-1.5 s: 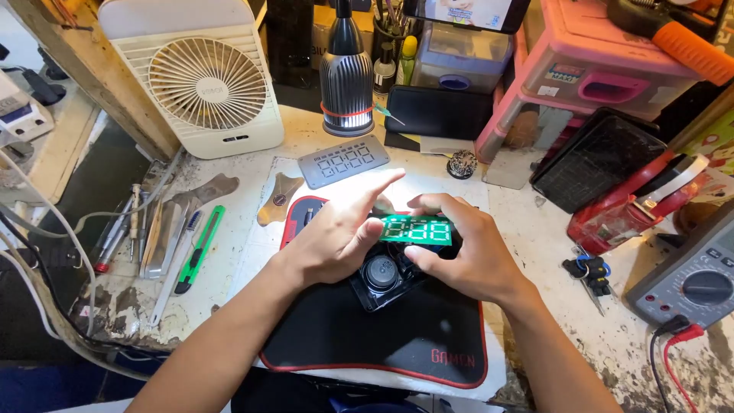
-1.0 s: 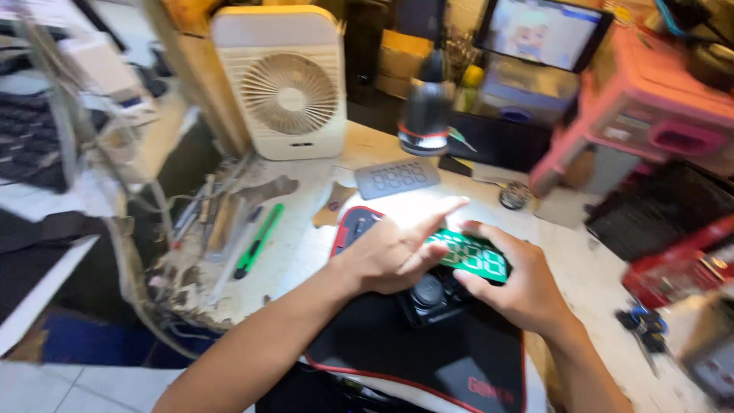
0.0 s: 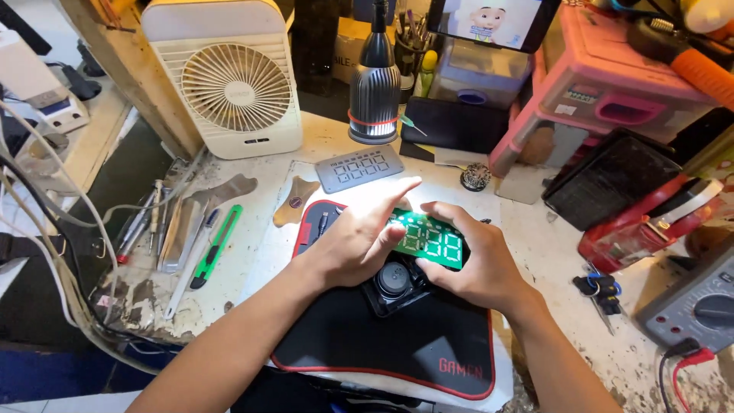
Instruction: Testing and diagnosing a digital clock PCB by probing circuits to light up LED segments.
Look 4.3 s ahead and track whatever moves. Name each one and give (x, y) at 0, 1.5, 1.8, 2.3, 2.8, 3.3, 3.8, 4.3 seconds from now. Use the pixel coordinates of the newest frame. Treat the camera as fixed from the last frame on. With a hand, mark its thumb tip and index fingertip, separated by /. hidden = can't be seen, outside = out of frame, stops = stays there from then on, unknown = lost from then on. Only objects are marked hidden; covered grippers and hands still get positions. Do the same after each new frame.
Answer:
green LED clock circuit board: (427, 239) (423, 229) (422, 234) (431, 214) (424, 228) stops
left hand: (401, 229)/(417, 178) outside outside outside outside outside outside outside
right hand: (423, 265)/(423, 205) (422, 260)/(435, 205) (422, 261)/(433, 210) (432, 242)/(436, 198) (426, 254)/(435, 206) stops

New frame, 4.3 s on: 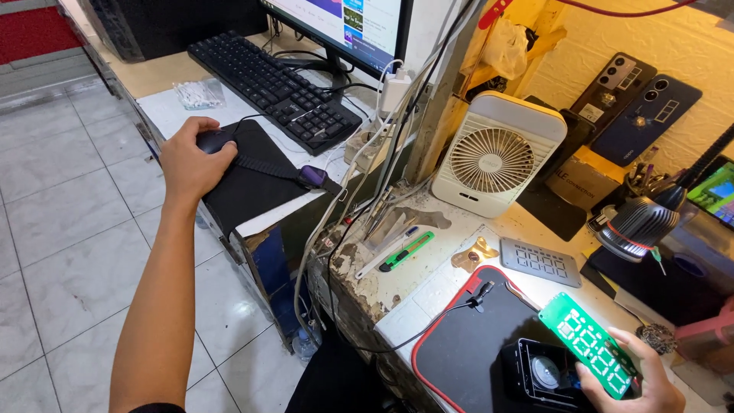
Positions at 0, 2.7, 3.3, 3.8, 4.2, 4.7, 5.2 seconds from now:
green LED clock circuit board: (587, 344) (586, 325) (591, 337) (619, 350) (607, 351) stops
left hand: (228, 143)/(219, 127) (230, 134)/(211, 117) (400, 228)/(405, 226) (656, 321)/(638, 314) (576, 356)/(626, 313) (576, 360)/(618, 314) (571, 361)/(616, 312)
right hand: (577, 367)/(612, 331) (588, 354)/(625, 313) (578, 360)/(627, 320) (588, 358)/(641, 321) (592, 379)/(646, 334) (602, 374)/(653, 332) (604, 375)/(652, 335)

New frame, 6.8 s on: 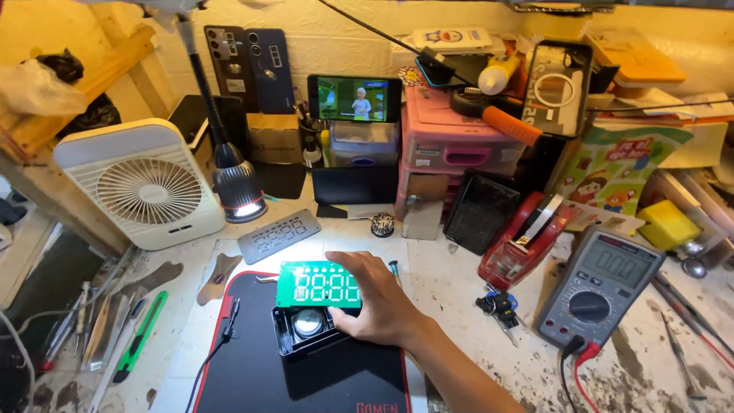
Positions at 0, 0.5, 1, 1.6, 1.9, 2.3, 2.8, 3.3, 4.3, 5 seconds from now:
right hand: (332, 311)/(327, 255) (339, 309)/(331, 254) (336, 309)/(329, 249) (344, 306)/(347, 241) (340, 303)/(332, 253) (351, 298)/(349, 237) (346, 299)/(342, 251) (346, 299)/(340, 251) (320, 312)/(311, 277) (323, 309)/(323, 273)

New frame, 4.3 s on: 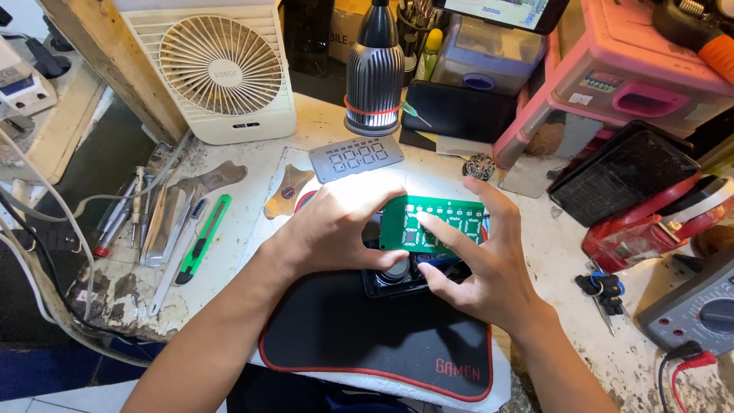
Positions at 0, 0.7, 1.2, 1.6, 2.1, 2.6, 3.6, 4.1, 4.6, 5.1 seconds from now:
green LED clock circuit board: (431, 225) (431, 226) (432, 228) (427, 224) (420, 227) (430, 211) (391, 266) (388, 278) (395, 294) (397, 285)
black clock speaker housing: (413, 274) (413, 274) (413, 274) (413, 274) (425, 269) (438, 243) (433, 246) (422, 234) (414, 248) (413, 254)
left hand: (401, 257)/(408, 188) (405, 258)/(403, 197) (406, 256)/(403, 199) (404, 255)/(400, 193) (397, 257)/(385, 203) (404, 259)/(388, 206) (425, 289)/(362, 277) (441, 303)/(384, 284) (449, 296)/(451, 313) (478, 326)/(456, 313)
right hand: (423, 260)/(425, 220) (431, 260)/(444, 218) (422, 258)/(436, 217) (423, 260)/(437, 216) (452, 298)/(460, 188) (462, 266)/(505, 166) (479, 286)/(419, 245) (433, 274)/(428, 211) (399, 235)/(383, 209) (403, 223)/(416, 236)

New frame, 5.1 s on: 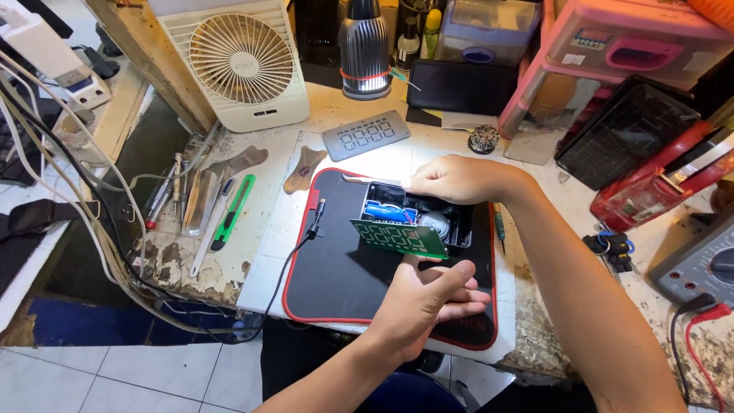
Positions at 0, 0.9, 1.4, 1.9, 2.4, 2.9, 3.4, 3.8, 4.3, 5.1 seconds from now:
green LED clock circuit board: (399, 239) (423, 210) (427, 201) (408, 206) (406, 215) (418, 213) stops
black clock speaker housing: (416, 216) (419, 220) (423, 216) (412, 196) (411, 198) (419, 194) (422, 201) stops
left hand: (471, 266)/(456, 264) (403, 264)/(391, 229) (392, 229)/(394, 167) (388, 222)/(391, 182) (381, 209)/(390, 201) (379, 204)/(391, 198) (376, 191)/(394, 179) (377, 191)/(393, 178) (386, 190)/(408, 184) (385, 186)/(406, 182)
right hand: (404, 185)/(418, 198) (462, 209)/(447, 199) (465, 199)/(457, 186) (421, 233)/(439, 190) (426, 228)/(428, 197) (442, 226)/(446, 209) (462, 213)/(456, 197) (461, 211)/(452, 196) stops

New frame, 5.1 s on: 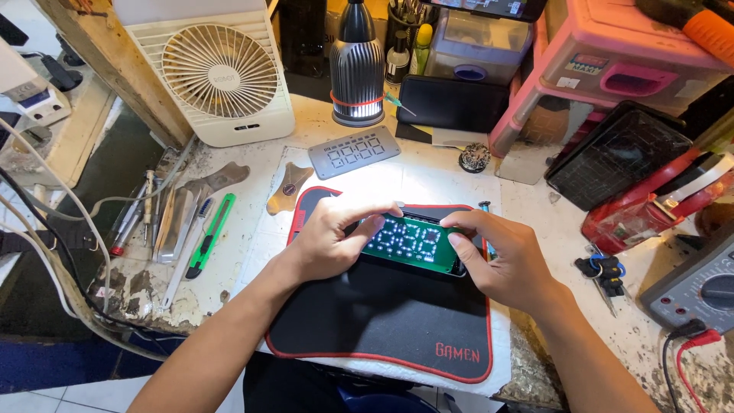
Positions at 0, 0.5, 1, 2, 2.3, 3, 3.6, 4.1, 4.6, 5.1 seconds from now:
black clock speaker housing: (415, 236) (417, 237) (414, 235) (414, 237) (413, 236) (409, 242) (418, 253) stops
black USB charging cable: hidden hidden hidden hidden hidden hidden (305, 275) (487, 340) (496, 307) (376, 360)
left hand: (378, 217)/(400, 213) (378, 219)/(399, 215) (364, 213)/(391, 208) (360, 212)/(385, 211) (361, 212)/(386, 211) (352, 200)/(368, 194) (289, 319)/(291, 318) (432, 369)/(432, 355) (380, 265)/(373, 271) (364, 359)/(382, 346)
right hand: (455, 240)/(444, 223) (454, 241)/(444, 221) (456, 240)/(445, 222) (455, 240)/(445, 223) (456, 240)/(445, 223) (456, 237)/(447, 225) (494, 235)/(488, 223) (487, 318)/(457, 318) (489, 278)/(464, 263) (375, 362)/(361, 336)

